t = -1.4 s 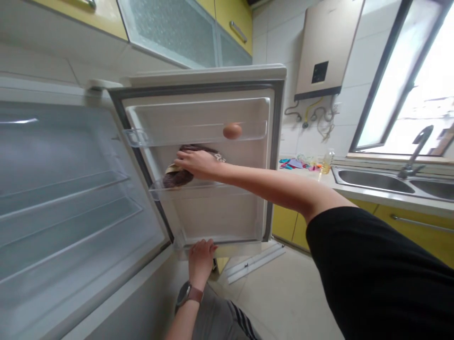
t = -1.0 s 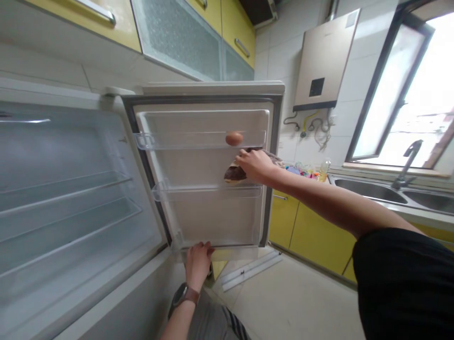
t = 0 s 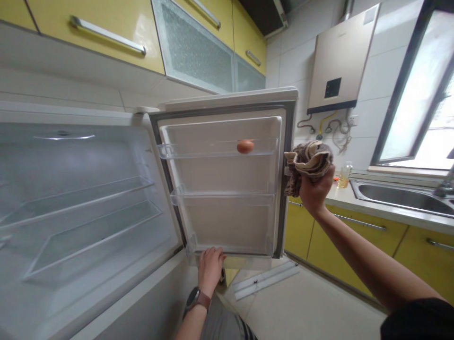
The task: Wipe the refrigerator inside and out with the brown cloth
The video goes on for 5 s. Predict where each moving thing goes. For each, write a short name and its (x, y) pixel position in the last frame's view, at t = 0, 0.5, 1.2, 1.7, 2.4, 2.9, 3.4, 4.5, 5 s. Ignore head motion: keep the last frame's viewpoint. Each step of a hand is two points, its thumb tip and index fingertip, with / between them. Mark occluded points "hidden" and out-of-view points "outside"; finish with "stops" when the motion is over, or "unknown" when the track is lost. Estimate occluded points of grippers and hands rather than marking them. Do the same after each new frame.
brown patterned cloth: (279, 160) (298, 136) (295, 158) (289, 191) (282, 227) (284, 219) (285, 211) hidden (280, 243)

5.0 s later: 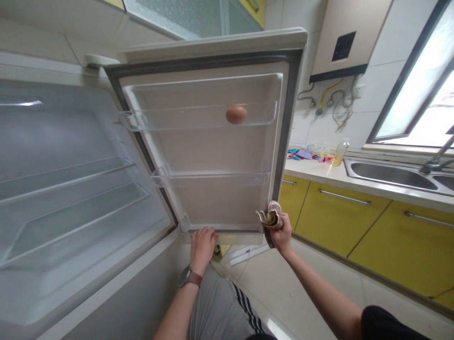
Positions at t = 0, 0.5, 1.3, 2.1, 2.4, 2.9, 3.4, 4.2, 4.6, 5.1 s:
brown patterned cloth: (271, 220) (267, 206) hidden (288, 145) (269, 119) (198, 118) (125, 126) (227, 131) (247, 136) (218, 169)
left hand: (215, 234)/(215, 234) (216, 235)/(215, 235) (215, 235)/(215, 234) (212, 234)/(216, 233) (211, 235)/(215, 232) (213, 235)/(216, 233) (210, 237)/(214, 235) (212, 235)/(215, 235) (214, 235)/(215, 232) (178, 194)/(188, 185)
right hand: (269, 220)/(274, 218) (265, 211)/(267, 210) unknown

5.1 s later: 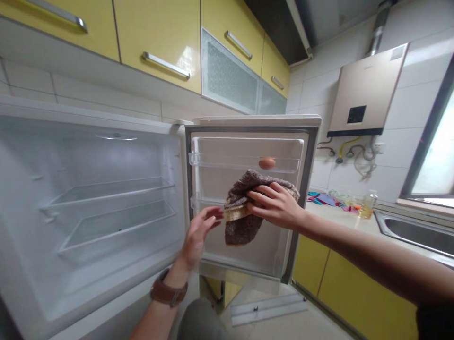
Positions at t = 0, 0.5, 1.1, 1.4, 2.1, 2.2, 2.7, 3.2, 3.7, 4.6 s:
brown patterned cloth: (250, 204) (245, 205) (221, 219) (219, 223) (223, 227) (224, 229) (207, 243) (211, 252) (206, 236) (213, 257)
left hand: (216, 219)/(222, 213) (225, 213)/(224, 203) (207, 204)/(200, 197) (205, 208)/(198, 203) (207, 240)/(200, 201) (209, 243)/(203, 200) (203, 225)/(209, 206) (207, 228)/(204, 209) (201, 223)/(197, 221) (208, 228)/(211, 219)
right hand: (254, 205)/(249, 207) (242, 214)/(236, 200) (253, 204)/(234, 212) (239, 222)/(238, 212) (244, 209)/(245, 196) (245, 212)/(246, 200) (235, 258)/(237, 219) (218, 277)/(222, 230) (240, 221)/(234, 215) (224, 249)/(221, 235)

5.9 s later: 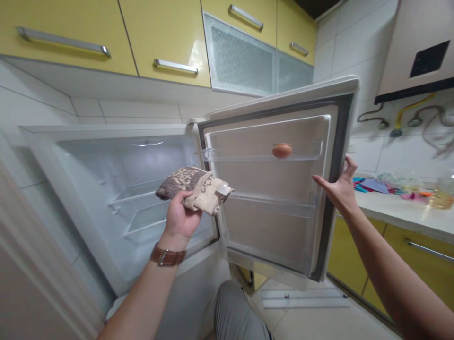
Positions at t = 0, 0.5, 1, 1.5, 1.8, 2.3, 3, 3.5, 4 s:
brown patterned cloth: (195, 187) (211, 174) (223, 176) (280, 189) (250, 182) (206, 175) (281, 192) (246, 181) (217, 176)
left hand: (196, 191)/(197, 178) (206, 166)/(207, 161) (217, 168)/(215, 164) (267, 174)/(277, 164) (234, 166)/(234, 163) (196, 164)/(195, 162) (260, 173)/(273, 168) (225, 166)/(232, 162) (205, 165)/(210, 162)

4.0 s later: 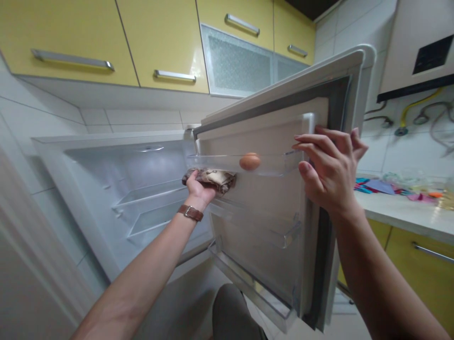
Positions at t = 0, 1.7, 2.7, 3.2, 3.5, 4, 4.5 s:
brown patterned cloth: (212, 179) (206, 178) (275, 186) (209, 177) (232, 182) (284, 193) (208, 179)
white refrigerator door: (250, 203) (250, 204) (258, 199) (259, 200) stops
left hand: (201, 169)/(205, 166) (190, 170)/(193, 168) (252, 166)/(259, 166) (196, 165)/(199, 166) unknown
right hand: (300, 161)/(289, 149) (300, 167)/(290, 149) (333, 160)/(300, 146) (326, 164)/(300, 145) (321, 167)/(299, 147) (324, 161)/(299, 146) (320, 162)/(299, 145)

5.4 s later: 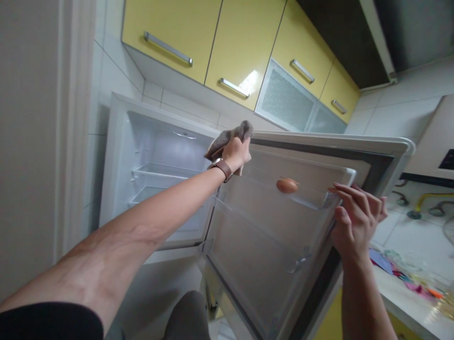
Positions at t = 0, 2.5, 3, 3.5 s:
brown patterned cloth: hidden hidden (221, 165) (209, 205)
white refrigerator door: (270, 221) (278, 218) (279, 218) (282, 220)

